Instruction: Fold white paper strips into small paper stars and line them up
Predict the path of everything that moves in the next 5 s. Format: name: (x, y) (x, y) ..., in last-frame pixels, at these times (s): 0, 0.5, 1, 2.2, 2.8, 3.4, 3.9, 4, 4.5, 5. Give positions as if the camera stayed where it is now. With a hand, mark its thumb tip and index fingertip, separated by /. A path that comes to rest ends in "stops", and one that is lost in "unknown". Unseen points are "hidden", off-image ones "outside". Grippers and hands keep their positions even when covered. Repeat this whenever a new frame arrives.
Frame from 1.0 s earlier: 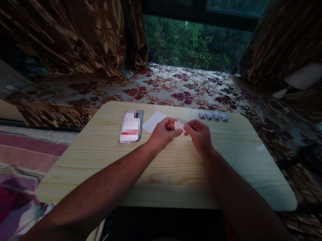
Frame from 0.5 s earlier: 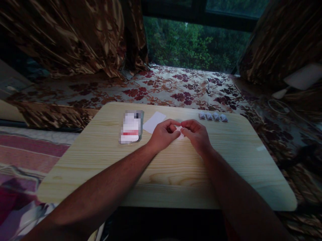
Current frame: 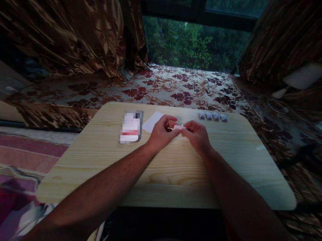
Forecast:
right hand: (181, 131)/(183, 130) (181, 129)/(183, 126) (182, 130)/(184, 129) (181, 130)/(182, 121) (180, 130)/(182, 129) (181, 130)/(181, 125) (181, 130)/(182, 131) stops

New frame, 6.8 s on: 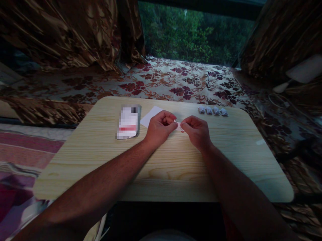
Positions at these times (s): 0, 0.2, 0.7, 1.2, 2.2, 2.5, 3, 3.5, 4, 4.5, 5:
left hand: (178, 125)/(175, 120) (180, 125)/(178, 120) (180, 124)/(177, 123) (179, 123)/(176, 125) (179, 124)/(177, 126) (179, 122)/(176, 125) (180, 125)/(178, 127) (179, 128)/(180, 122) (180, 128)/(179, 121) (179, 127)/(178, 123) (180, 127)/(178, 125)

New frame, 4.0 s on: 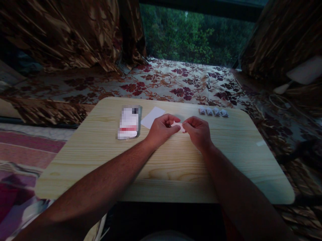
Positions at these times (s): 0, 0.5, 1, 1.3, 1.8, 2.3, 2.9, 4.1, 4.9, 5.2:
left hand: (180, 128)/(180, 122) (180, 128)/(178, 124) (180, 127)/(178, 126) (179, 128)/(178, 125) (179, 129)/(178, 126) (180, 126)/(177, 122) (178, 127)/(176, 121) (179, 125)/(174, 116) stops

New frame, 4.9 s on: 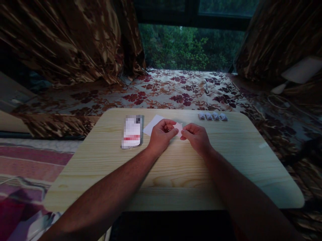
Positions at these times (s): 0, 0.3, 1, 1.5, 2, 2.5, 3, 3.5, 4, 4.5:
right hand: (181, 131)/(183, 133) (181, 131)/(183, 133) (180, 132)/(181, 128) (183, 129)/(185, 133) (186, 125)/(186, 130) (182, 130)/(184, 132) (183, 131)/(185, 133) (184, 131)/(185, 133) (183, 131)/(184, 133) (183, 133)/(182, 127)

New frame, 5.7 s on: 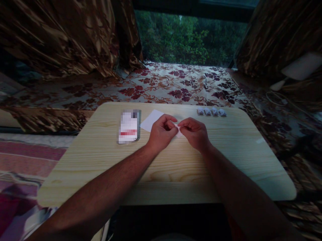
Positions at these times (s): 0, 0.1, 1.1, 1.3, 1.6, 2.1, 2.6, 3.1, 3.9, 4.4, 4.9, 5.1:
left hand: (178, 129)/(176, 122) (178, 130)/(176, 123) (180, 127)/(176, 125) (179, 127)/(177, 124) (180, 128)/(178, 126) (182, 129)/(179, 130) (183, 128)/(179, 131) (181, 127)/(176, 129) stops
right hand: (181, 129)/(179, 127) (180, 129)/(179, 127) (181, 128)/(180, 123) (181, 127)/(182, 123) (181, 127)/(181, 127) (182, 126)/(181, 127) (182, 126)/(182, 129) (182, 124)/(183, 127) (184, 123)/(182, 125) (181, 127)/(183, 128) stops

